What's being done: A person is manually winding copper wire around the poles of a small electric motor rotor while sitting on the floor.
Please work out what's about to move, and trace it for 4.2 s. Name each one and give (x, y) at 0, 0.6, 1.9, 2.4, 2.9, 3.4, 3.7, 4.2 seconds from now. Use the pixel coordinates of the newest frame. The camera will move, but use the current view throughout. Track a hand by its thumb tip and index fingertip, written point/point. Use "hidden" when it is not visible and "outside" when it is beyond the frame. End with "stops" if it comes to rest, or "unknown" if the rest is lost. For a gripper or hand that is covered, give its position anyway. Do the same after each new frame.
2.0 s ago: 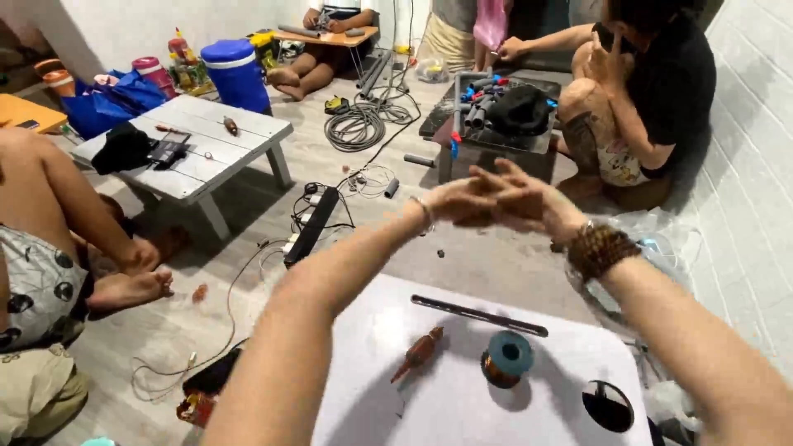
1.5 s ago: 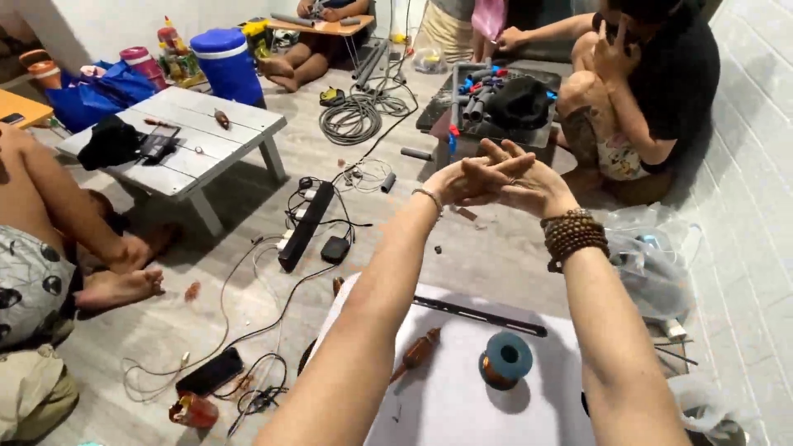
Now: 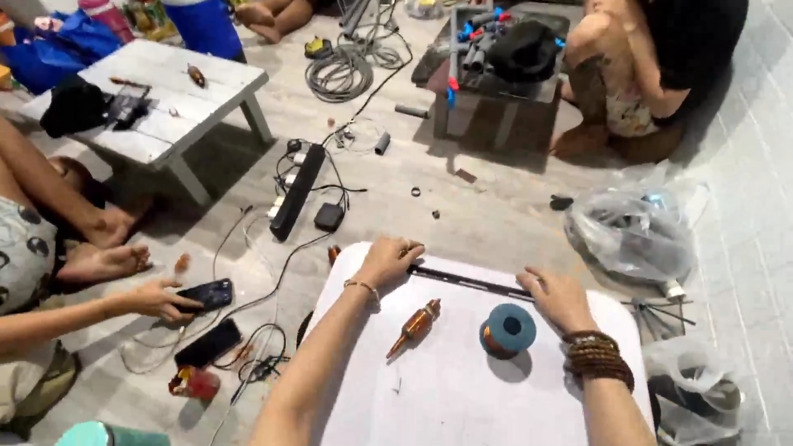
left hand: (424, 251)/(418, 255) (413, 261)/(416, 256) (407, 254)/(403, 259) (403, 245)/(400, 253) (405, 250)/(403, 256) (406, 256)/(405, 258) stops

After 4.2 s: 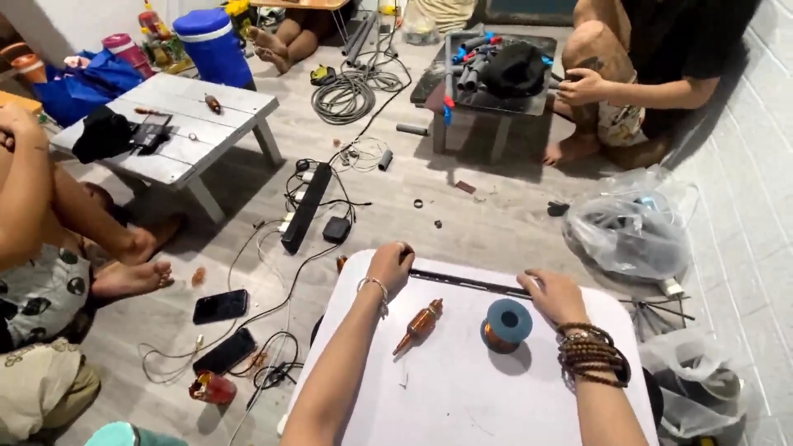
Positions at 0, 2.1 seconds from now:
left hand: (412, 259)/(411, 257) (420, 279)/(420, 274)
right hand: (522, 278)/(527, 274) (681, 405)/(661, 349)

